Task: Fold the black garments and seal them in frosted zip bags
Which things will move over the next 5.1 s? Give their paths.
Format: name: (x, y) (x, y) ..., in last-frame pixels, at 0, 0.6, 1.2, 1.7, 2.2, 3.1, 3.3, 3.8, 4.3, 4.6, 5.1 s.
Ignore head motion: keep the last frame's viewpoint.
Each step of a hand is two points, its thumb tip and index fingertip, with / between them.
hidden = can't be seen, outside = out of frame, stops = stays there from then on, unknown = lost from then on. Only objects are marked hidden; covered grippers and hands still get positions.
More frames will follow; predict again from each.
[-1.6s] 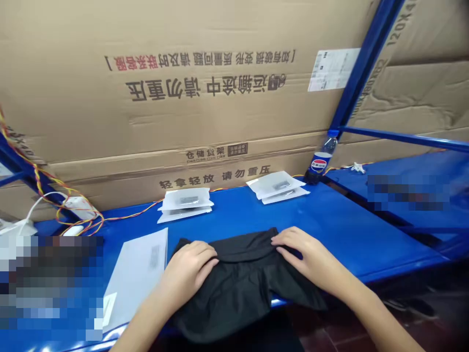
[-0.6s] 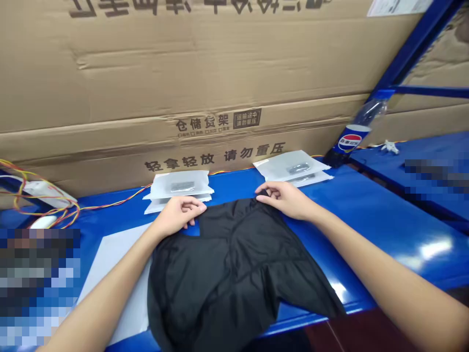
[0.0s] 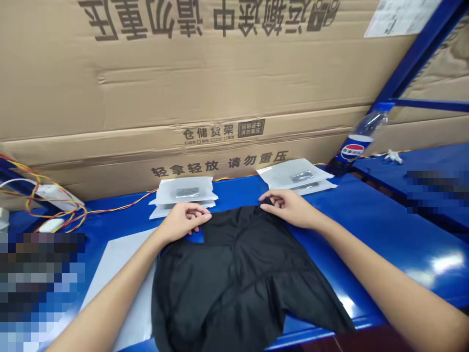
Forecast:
black shorts: (238, 274) (239, 273) (236, 270) (238, 283) (241, 286) (256, 260) (232, 269) (241, 266) (210, 278) (216, 292) (361, 320)
frosted zip bag: (121, 288) (121, 288) (121, 288) (121, 288) (121, 288) (121, 288) (121, 288) (121, 288) (121, 288) (117, 285) (179, 281)
left hand: (215, 217)/(209, 219) (215, 218)/(210, 219) (210, 218)/(207, 219) (208, 342)/(224, 304) unknown
right hand: (259, 206)/(258, 204) (260, 204)/(258, 204) (272, 202)/(269, 201) (318, 334)/(297, 282) (335, 303)/(318, 296) (312, 211)/(312, 206) (273, 235)/(274, 224) (280, 253)/(293, 259) (207, 307)/(204, 284) outside/(200, 277) (358, 332)/(345, 277)

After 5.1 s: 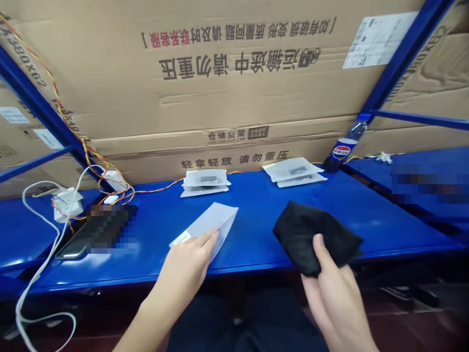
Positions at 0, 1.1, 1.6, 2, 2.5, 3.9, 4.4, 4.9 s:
black shorts: (315, 238) (236, 254) hidden hidden hidden hidden hidden hidden
frosted zip bag: (207, 230) (244, 248) (246, 243) (228, 249) (239, 218) (250, 178) stops
frosted zip bag: (206, 178) (206, 178) (206, 178) (206, 178) (206, 178) (221, 222) (227, 231) (224, 230)
left hand: (200, 251)/(222, 236) (211, 278)/(229, 267) (222, 283)/(232, 281) (203, 277)/(212, 279) (211, 244)/(213, 229) (189, 192)/(190, 194) (222, 192)/(218, 203) (220, 192)/(218, 200)
right hand: (310, 239)/(312, 221) (249, 254)/(226, 241) (244, 292)/(231, 286) (275, 250)/(260, 248) (257, 215)/(234, 209) (227, 187)/(230, 189) (218, 193)/(229, 199) (220, 195)/(231, 201)

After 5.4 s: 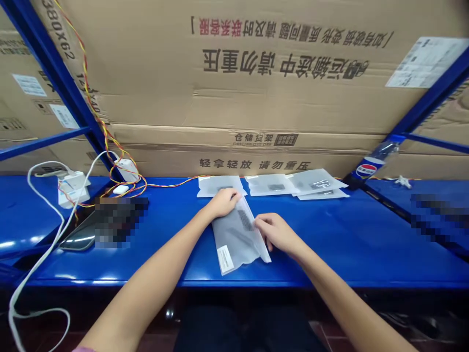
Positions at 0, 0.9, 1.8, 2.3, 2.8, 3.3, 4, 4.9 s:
frosted zip bag: (238, 235) (243, 242) (226, 231) (218, 227) (201, 229) stops
black shorts: hidden (242, 240) (267, 214) (274, 222) (295, 232) (271, 228) (300, 230) (281, 249)
left hand: (240, 194)/(236, 203) (249, 195)/(243, 205) (239, 186)/(233, 200) (246, 198)/(242, 204) (275, 232)/(275, 220) (238, 226)/(240, 213) (268, 245)/(267, 250) (263, 205)/(249, 214)
right hand: (251, 225)/(261, 234) (262, 229)/(258, 230) (269, 211)/(276, 215) (262, 241)/(268, 223) (328, 222)/(342, 222) (316, 217)/(324, 207) (374, 235)/(374, 231) (318, 220)/(305, 208)

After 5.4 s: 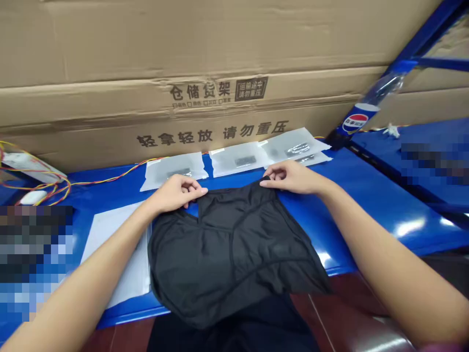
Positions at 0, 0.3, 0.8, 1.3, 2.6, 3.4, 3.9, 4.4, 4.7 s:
frosted zip bag: (117, 254) (117, 254) (117, 254) (117, 254) (117, 254) (117, 254) (117, 254) (89, 286) (105, 284)
black shorts: (234, 249) (235, 245) (237, 247) (239, 261) (250, 241) (237, 263) (210, 279) (213, 265) (247, 269)
left hand: (209, 192)/(200, 200) (210, 193)/(200, 198) (208, 193)/(200, 196) (230, 335)/(222, 290) (224, 305)/(230, 275) (208, 328)/(214, 319) outside (133, 268)/(127, 253) (114, 301)/(144, 254)
right hand: (257, 185)/(264, 185) (258, 180)/(267, 184) (265, 178)/(265, 177) (312, 287)/(294, 249) (303, 199)/(302, 191) (272, 238)/(287, 236) (218, 289)/(209, 286) (208, 307)/(197, 270) (267, 280)/(251, 248)

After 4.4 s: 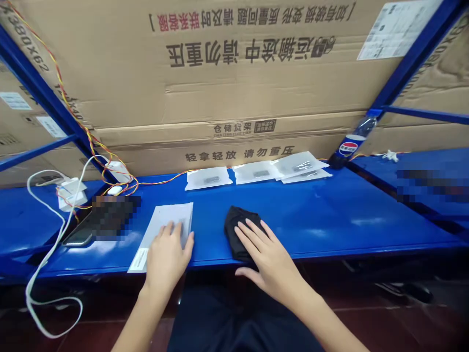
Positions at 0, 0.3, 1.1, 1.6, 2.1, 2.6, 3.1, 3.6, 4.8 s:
frosted zip bag: (164, 235) (179, 229) (216, 218) (215, 213) (208, 219) (200, 223) (230, 228) (221, 233) (255, 167)
black shorts: (242, 231) (266, 232) (231, 239) (227, 244) (216, 238) (206, 233) hidden hidden hidden
left hand: (188, 230)/(182, 223) (182, 241)/(197, 219) (219, 245)/(243, 217) (207, 241)/(238, 212) (220, 236)/(226, 233) (200, 246)/(207, 243) (205, 261)/(214, 257) (199, 261)/(206, 264) (209, 198)/(209, 194)
right hand: (237, 262)/(233, 229) (279, 240)/(268, 218) (232, 246)/(220, 241) (224, 238)/(214, 234) unknown

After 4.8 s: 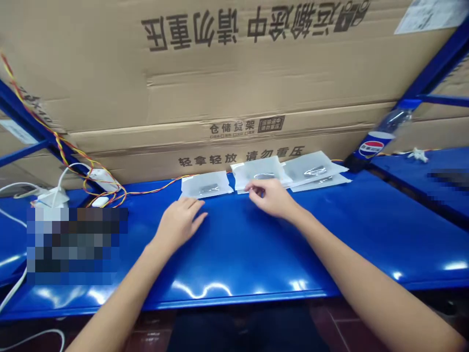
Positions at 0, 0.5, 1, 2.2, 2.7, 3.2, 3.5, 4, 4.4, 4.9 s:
frosted zip bag: (206, 186) (213, 204) (223, 245) (210, 226) (221, 234) (226, 244) (210, 229) (206, 231) (214, 242) (206, 246)
black shorts: hidden hidden hidden hidden (221, 234) (227, 241) (248, 206) (241, 221) (254, 221) (270, 224)
left hand: (205, 214)/(205, 210) (230, 215)/(226, 222) (232, 199)/(230, 207) (213, 185)/(206, 196) (223, 192)/(219, 202) (225, 193)/(220, 204) (208, 186)/(205, 195) (208, 192)/(207, 196) (228, 203)/(226, 201) (246, 235)/(252, 222)
right hand: (252, 193)/(245, 194) (234, 198)/(241, 211) (231, 201)/(241, 210) (229, 244)/(246, 246) (228, 219)/(226, 215) (227, 221)/(238, 218) (255, 207)/(264, 194) (232, 235)/(237, 203) (254, 216)/(254, 203) (289, 224)/(304, 200)

